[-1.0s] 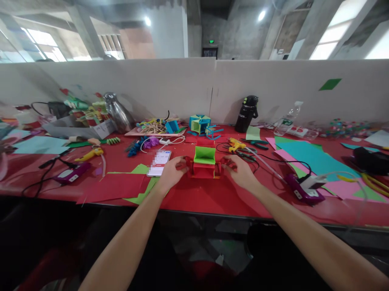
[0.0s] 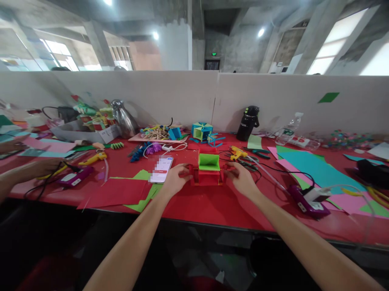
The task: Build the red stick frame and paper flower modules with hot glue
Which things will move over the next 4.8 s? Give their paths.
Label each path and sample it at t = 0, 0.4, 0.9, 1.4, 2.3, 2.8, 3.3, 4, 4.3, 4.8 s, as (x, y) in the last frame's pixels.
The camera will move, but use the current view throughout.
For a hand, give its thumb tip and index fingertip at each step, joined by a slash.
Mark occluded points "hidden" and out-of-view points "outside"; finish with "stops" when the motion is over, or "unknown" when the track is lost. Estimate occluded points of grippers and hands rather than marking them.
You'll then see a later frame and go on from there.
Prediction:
left hand: (192, 175)/(191, 174) (193, 175)/(192, 174) (194, 174)/(189, 168) (196, 175)/(191, 165) (196, 172)/(191, 167) (197, 172)/(190, 166) (198, 173)/(194, 163) (198, 173)/(197, 166) (201, 177)/(203, 174) (209, 183)/(209, 179)
right hand: (226, 171)/(225, 165) (227, 169)/(226, 164) (227, 169)/(229, 163) (228, 171)/(230, 167) (229, 170)/(231, 164) (229, 170)/(231, 163) (229, 169)/(230, 163) (233, 165)/(236, 165) (229, 185)/(226, 186) (215, 185)/(211, 183)

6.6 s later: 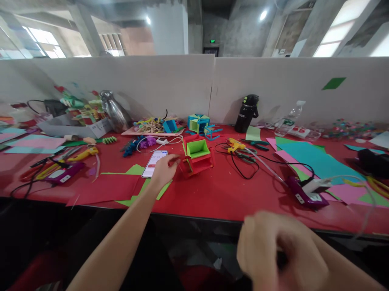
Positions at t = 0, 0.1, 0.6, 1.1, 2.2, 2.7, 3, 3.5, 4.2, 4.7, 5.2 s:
left hand: (179, 160)/(181, 158) (177, 159)/(180, 157) (180, 155)/(181, 152) (188, 170)/(187, 155) (187, 173)/(189, 159) (182, 164)/(180, 170) (177, 161)/(176, 159) (184, 164)/(186, 152) (188, 167)/(189, 157) (203, 175)/(203, 170) (201, 172)/(201, 168)

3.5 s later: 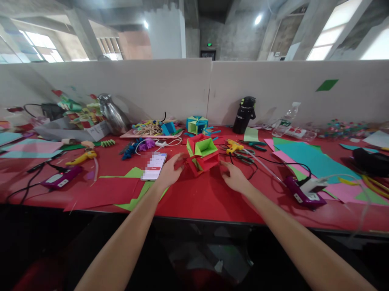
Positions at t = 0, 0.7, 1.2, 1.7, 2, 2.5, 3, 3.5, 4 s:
red and green paper flower wheel on red stick frame: (202, 154) (200, 155) (199, 157) (198, 156) (195, 153) stops
left hand: (184, 166)/(185, 154) (188, 169)/(189, 159) (202, 176)/(203, 172) (201, 173)/(201, 170) (195, 170)/(196, 167) (181, 168)/(184, 159) (201, 173)/(200, 169) (202, 170)/(202, 169) (201, 170)/(200, 169)
right hand: (223, 173)/(217, 164) (212, 180)/(211, 181) (207, 176)/(207, 184) (220, 165)/(222, 173) (260, 142)/(260, 147) (261, 151)/(264, 150) (212, 175)/(206, 167) (207, 176)/(200, 166) (204, 177)/(199, 167)

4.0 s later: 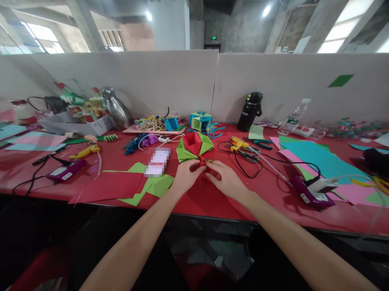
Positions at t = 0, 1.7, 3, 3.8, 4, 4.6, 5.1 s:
red and green paper flower wheel on red stick frame: (196, 150) (202, 159) (204, 159) (207, 159) (208, 159) (205, 158) (204, 157)
left hand: (205, 166)/(203, 165) (188, 165)/(190, 153) (190, 160)/(192, 153) (189, 161)/(194, 158) (190, 162)/(194, 159) (189, 160)/(194, 157) (187, 159)/(193, 156)
right hand: (208, 173)/(203, 163) (228, 164)/(226, 158) (220, 161)/(220, 156) (222, 159)/(227, 164) (223, 159)/(228, 161) (223, 159)/(227, 157) (221, 159)/(223, 152)

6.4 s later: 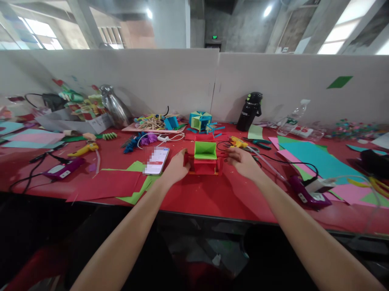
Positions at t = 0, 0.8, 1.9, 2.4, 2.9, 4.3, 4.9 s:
left hand: (189, 162)/(188, 150) (180, 153)/(179, 141) (200, 177)/(203, 172) (200, 177)/(204, 173) (199, 176)/(204, 173) (192, 178)/(193, 174) (203, 172)/(204, 164)
right hand: (227, 159)/(225, 151) (224, 162)/(224, 159) (206, 176)/(206, 170) (206, 175)/(207, 170) (206, 174)/(207, 170) (215, 178)/(211, 175) (211, 171)/(207, 167)

